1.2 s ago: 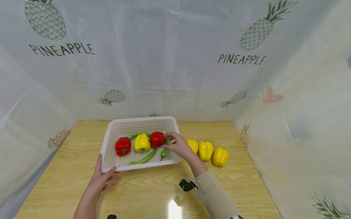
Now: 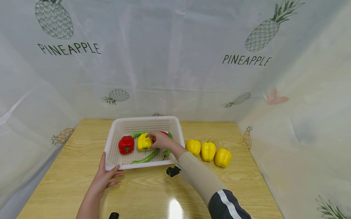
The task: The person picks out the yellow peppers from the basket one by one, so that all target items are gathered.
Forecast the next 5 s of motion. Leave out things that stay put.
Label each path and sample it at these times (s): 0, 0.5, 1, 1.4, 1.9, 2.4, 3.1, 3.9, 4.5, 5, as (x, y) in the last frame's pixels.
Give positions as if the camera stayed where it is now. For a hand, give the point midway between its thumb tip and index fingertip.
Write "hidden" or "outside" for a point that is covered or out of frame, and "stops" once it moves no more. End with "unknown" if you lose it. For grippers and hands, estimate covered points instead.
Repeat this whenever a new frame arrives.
yellow bell pepper: (144, 142) (145, 142) (144, 142) (144, 142) (144, 143) (144, 144) (144, 146) (141, 152) stops
right hand: (147, 145) (145, 144) (145, 144) (145, 144) (145, 145) (145, 145) (144, 143) (142, 146) (142, 148) (139, 151)

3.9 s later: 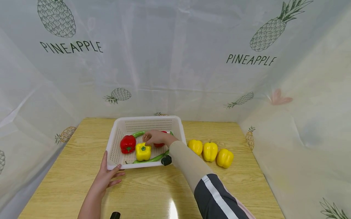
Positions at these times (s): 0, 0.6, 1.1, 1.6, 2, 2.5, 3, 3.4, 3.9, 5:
yellow bell pepper: (143, 152) (142, 152) (141, 152) (143, 150) (146, 147) (156, 144) (163, 145) (173, 146) (185, 148) (208, 153)
right hand: (143, 145) (143, 147) (141, 151) (142, 147) (146, 142) (155, 137) (164, 138) (175, 140) (188, 143) (212, 152)

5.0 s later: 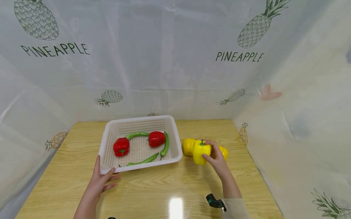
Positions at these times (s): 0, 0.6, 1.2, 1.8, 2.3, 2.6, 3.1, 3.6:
yellow bell pepper: (201, 152) (217, 159) (227, 161) (235, 163) stops
right hand: (205, 151) (222, 156) (235, 158) (242, 160) (240, 165) stops

